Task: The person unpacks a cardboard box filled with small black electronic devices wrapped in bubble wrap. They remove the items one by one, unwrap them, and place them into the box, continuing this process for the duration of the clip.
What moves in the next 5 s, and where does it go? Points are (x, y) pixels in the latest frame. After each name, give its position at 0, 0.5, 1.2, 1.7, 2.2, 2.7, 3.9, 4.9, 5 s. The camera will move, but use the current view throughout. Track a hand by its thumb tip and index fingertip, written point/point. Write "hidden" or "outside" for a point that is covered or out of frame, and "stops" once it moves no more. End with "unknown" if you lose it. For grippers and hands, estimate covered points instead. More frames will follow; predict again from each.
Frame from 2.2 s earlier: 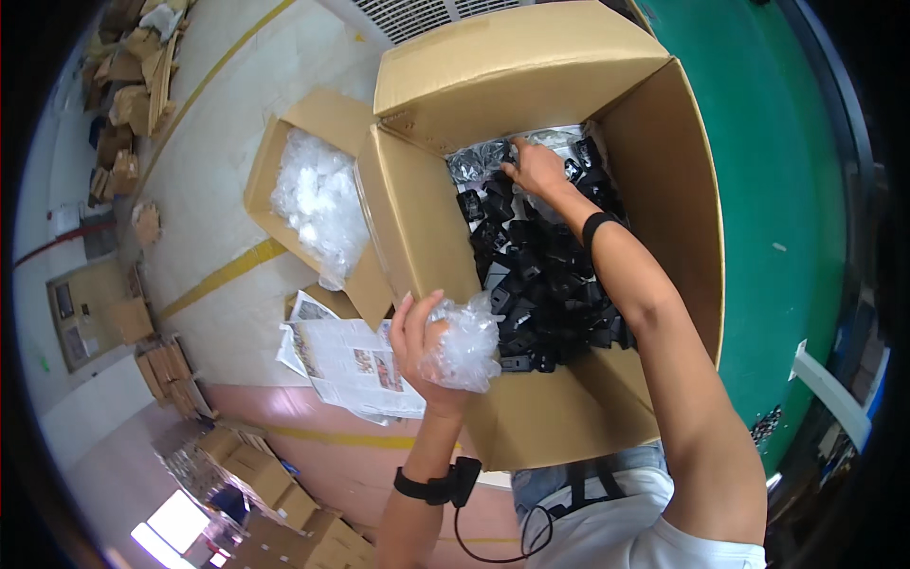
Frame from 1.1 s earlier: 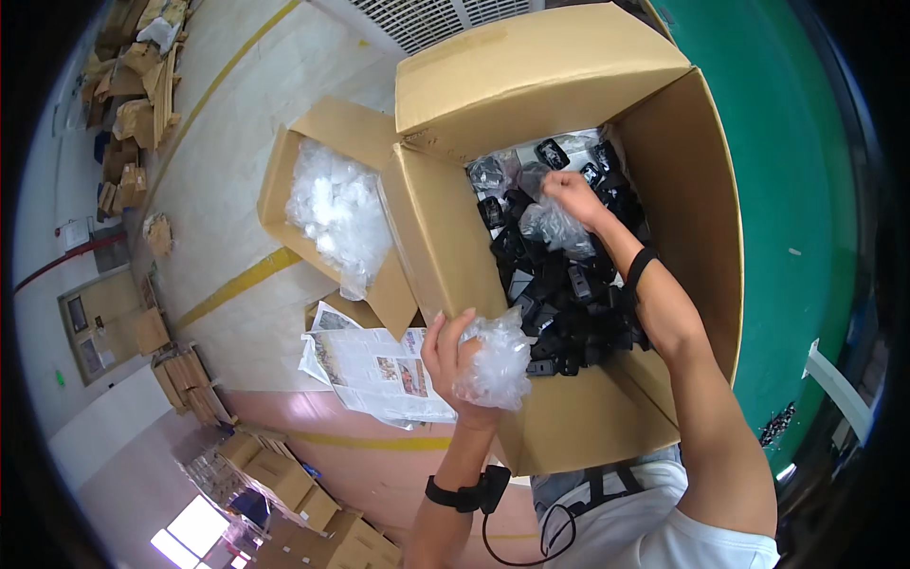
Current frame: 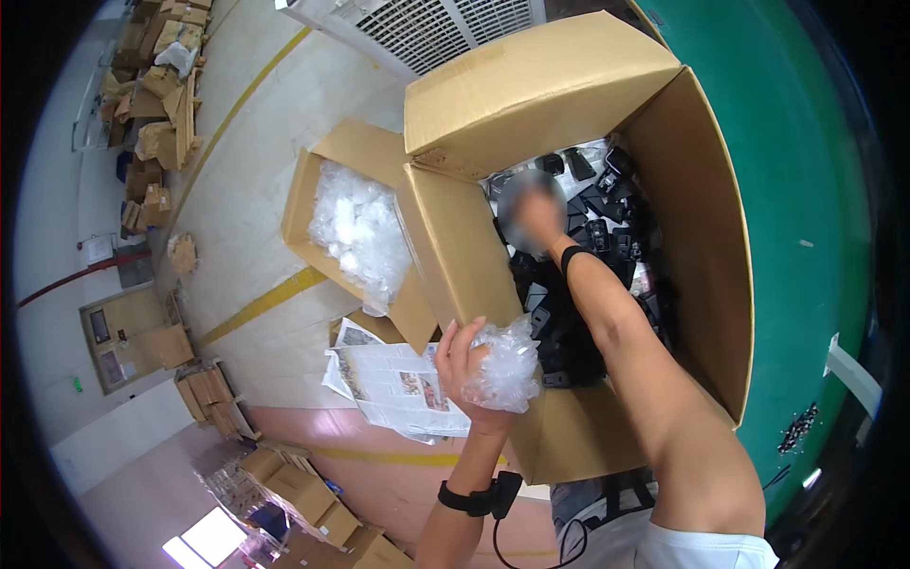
large wad of clear plastic bags: (505, 366) (506, 343) (551, 451) (503, 418) (507, 425) (577, 470) (554, 427) (561, 479) (563, 485)
loose bunch of clear plastic bags: (559, 247) (572, 272) hidden hidden hidden hidden hidden hidden hidden
left hand: (518, 349)/(496, 346) (508, 334)/(489, 322) (567, 423)/(595, 392) (516, 396)/(545, 392) (496, 406)/(523, 398) (576, 487)/(600, 456) (572, 408)/(573, 370) (577, 474)/(599, 445) (570, 485)/(595, 449)
right hand: (513, 203)/(524, 199) (582, 232)/(586, 240) (601, 429)/(632, 396) (568, 532)/(580, 517) (623, 501)/(626, 491) (632, 427)/(644, 414) (570, 471)/(585, 464) (587, 497)/(611, 505) (588, 500)/(612, 513)

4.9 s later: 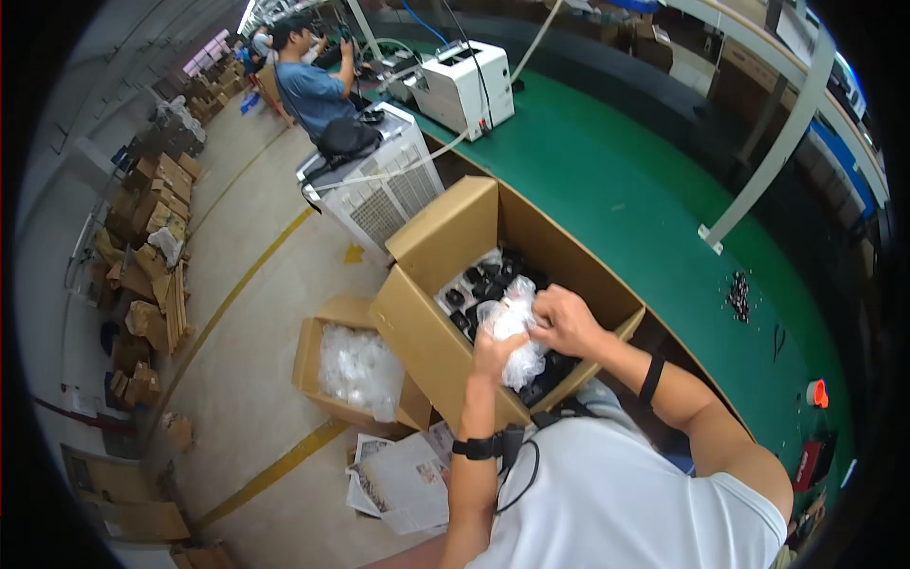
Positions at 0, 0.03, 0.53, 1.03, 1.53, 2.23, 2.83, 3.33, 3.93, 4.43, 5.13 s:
large wad of clear plastic bags: (515, 333) (516, 331) (495, 320) (490, 306) (491, 292) (511, 281) (511, 293) (524, 281) (512, 291) (534, 285) (515, 318)
left hand: (525, 333)/(522, 311) (523, 336)/(519, 310) (503, 314)/(501, 296) (482, 293)/(482, 277) (489, 283)/(486, 275) (518, 290)/(514, 280) (514, 299)/(513, 289) (525, 298)/(513, 280) (524, 305)/(522, 289) (522, 299)/(502, 285) (516, 321)/(503, 300)
right hand: (532, 330)/(546, 322) (533, 329)/(549, 323) (530, 320)/(531, 307) (522, 321)/(517, 301) (515, 315)/(515, 299) (529, 279)/(538, 280) (531, 313)/(538, 306) (538, 298)/(544, 294) (528, 315)/(532, 311) (550, 287)/(561, 288) (522, 312)/(529, 329)

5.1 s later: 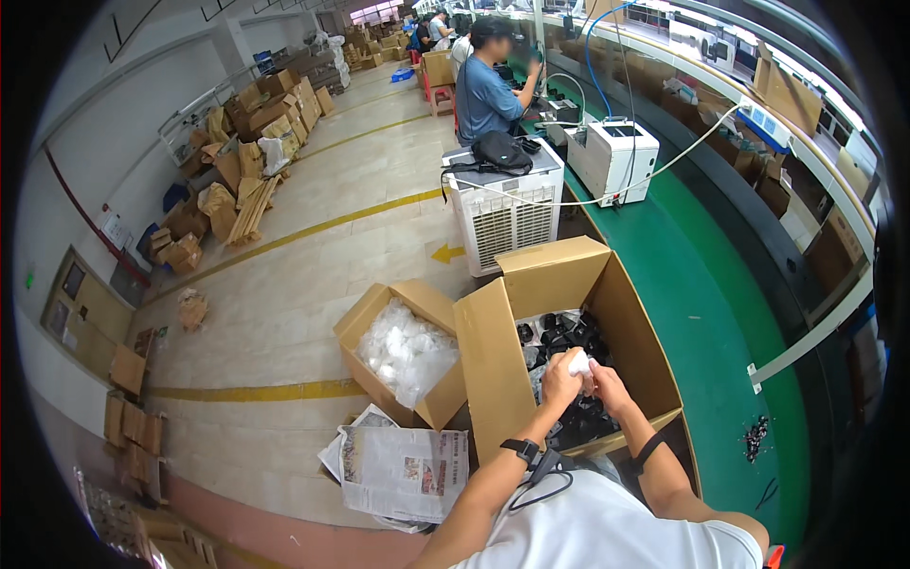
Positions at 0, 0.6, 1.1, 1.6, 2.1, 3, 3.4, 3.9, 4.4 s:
large wad of clear plastic bags: (580, 367) (583, 382) (580, 389) (576, 378) (561, 378) hidden hidden hidden hidden
small wad of clear plastic bags: hidden hidden hidden hidden hidden (547, 390) (547, 390) (533, 387) (527, 361)
left hand: (578, 370)/(577, 349) (590, 386)/(589, 367) (580, 392)/(587, 364) (578, 379)/(572, 368) (561, 371)/(557, 365) (443, 430)/(439, 427) (515, 380)/(489, 364) (530, 399)/(509, 368) (535, 395)/(514, 362)
right hand: (589, 364)/(588, 381) (588, 388)/(599, 388) (589, 395)/(608, 394) (584, 396)/(598, 394) (564, 400)/(578, 397) (596, 420)/(597, 420) (602, 393)/(602, 395) (543, 400)/(536, 387) (534, 365)/(533, 360)

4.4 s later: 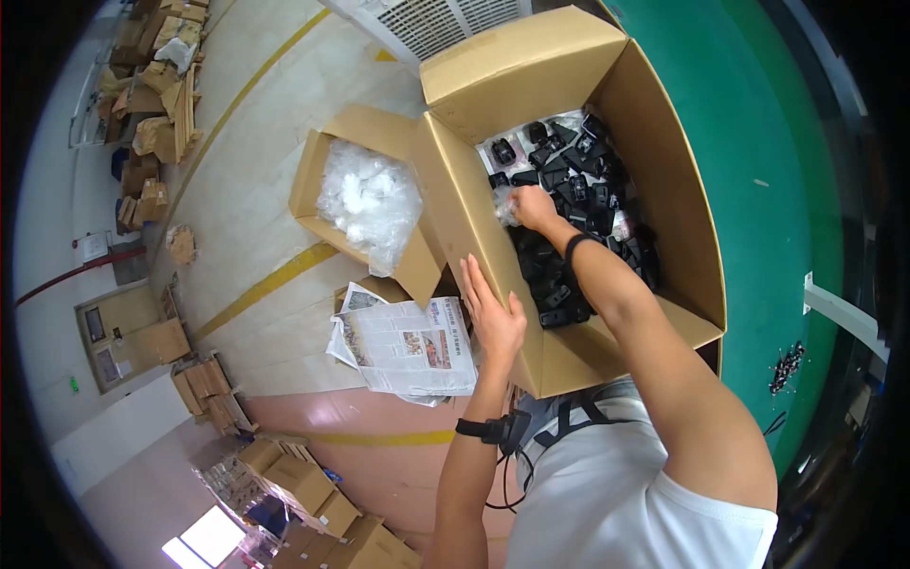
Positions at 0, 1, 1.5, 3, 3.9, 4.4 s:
small wad of clear plastic bags: (505, 206) (534, 321) (562, 319) (572, 307) (551, 324) (552, 324)
left hand: (511, 296)/(469, 258) (522, 292)/(514, 286) (558, 336)/(553, 337) (564, 315)/(562, 301) (564, 297)/(565, 287) (563, 298)/(564, 283)
right hand: (515, 209)/(513, 200) (553, 320)/(553, 306) (571, 302)/(582, 292) (573, 276)/(582, 261) (559, 314)/(562, 290) (561, 303)/(572, 292)

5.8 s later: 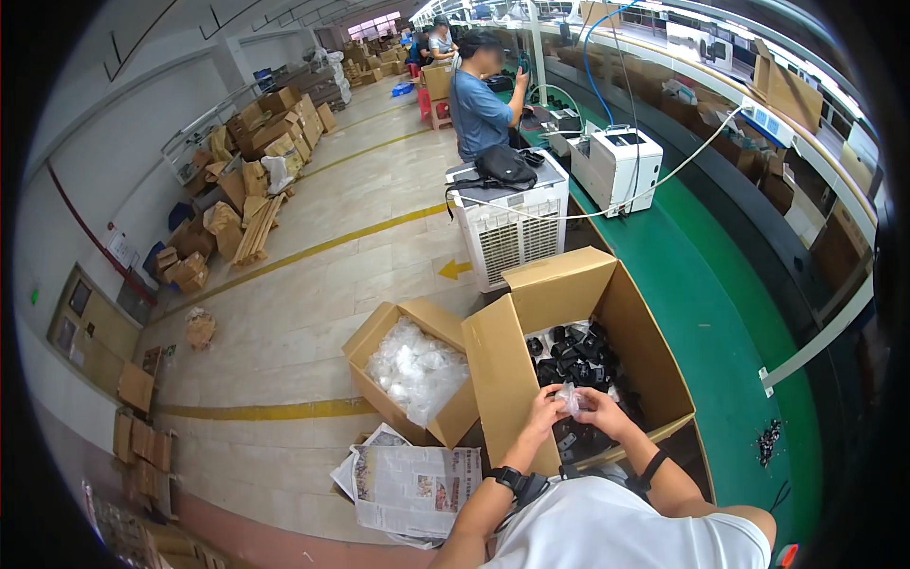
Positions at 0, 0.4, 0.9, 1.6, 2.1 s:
left hand: (566, 402)/(565, 390) (579, 402)/(578, 401) (435, 370)/(442, 372) (510, 391)/(503, 374) (566, 445)/(568, 439)
right hand: (576, 416)/(574, 395) (581, 407)/(586, 397) (588, 423)/(589, 414) (621, 423)/(621, 418) (613, 423)/(624, 421)

